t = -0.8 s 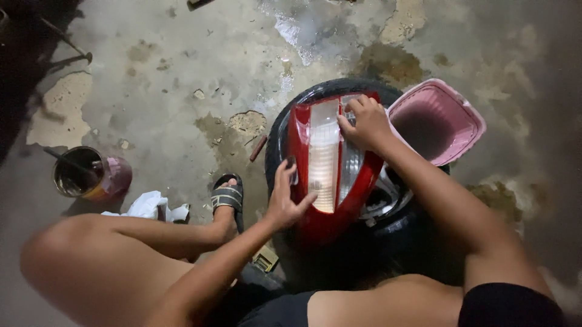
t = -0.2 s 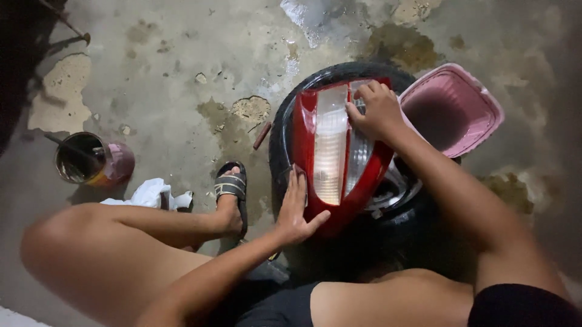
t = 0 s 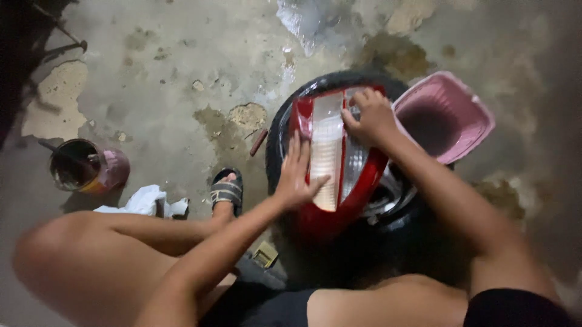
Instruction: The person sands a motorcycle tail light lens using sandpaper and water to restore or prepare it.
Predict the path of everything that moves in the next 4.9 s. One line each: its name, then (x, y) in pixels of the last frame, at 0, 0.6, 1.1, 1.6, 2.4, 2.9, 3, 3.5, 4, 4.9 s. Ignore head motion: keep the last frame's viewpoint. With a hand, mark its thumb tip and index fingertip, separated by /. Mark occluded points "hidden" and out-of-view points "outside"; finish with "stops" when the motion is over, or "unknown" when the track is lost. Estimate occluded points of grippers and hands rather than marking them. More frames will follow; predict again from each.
dark sandpaper piece: (296, 145) (294, 139) (296, 113) (297, 105) (303, 111) (301, 134) (302, 119) (301, 128) (299, 103) (299, 103)
left hand: (330, 180)/(307, 137) (333, 173)/(311, 136) (335, 138)/(310, 114) (335, 122)/(312, 104) (336, 129)/(315, 110) (336, 167)/(315, 134) (339, 141)/(318, 116) (335, 162)/(316, 129) (337, 120)/(314, 102) (331, 112)/(314, 102)
right hand: (344, 113)/(353, 107) (341, 115)/(352, 109) (341, 116)/(351, 110) (388, 91)/(397, 100) (349, 116)/(356, 121) (363, 117)/(366, 105) stops

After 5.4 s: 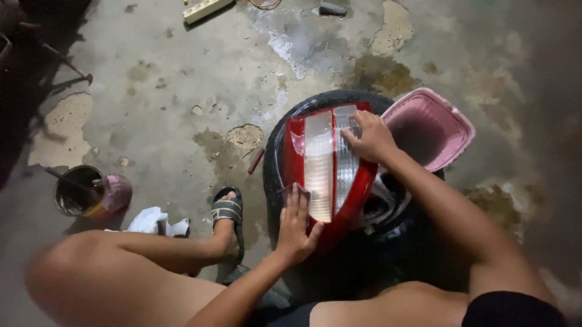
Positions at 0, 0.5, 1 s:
dark sandpaper piece: (293, 194) (295, 134) (288, 185)
left hand: (323, 223)/(305, 190) (324, 151)/(306, 133) (317, 214)/(295, 180)

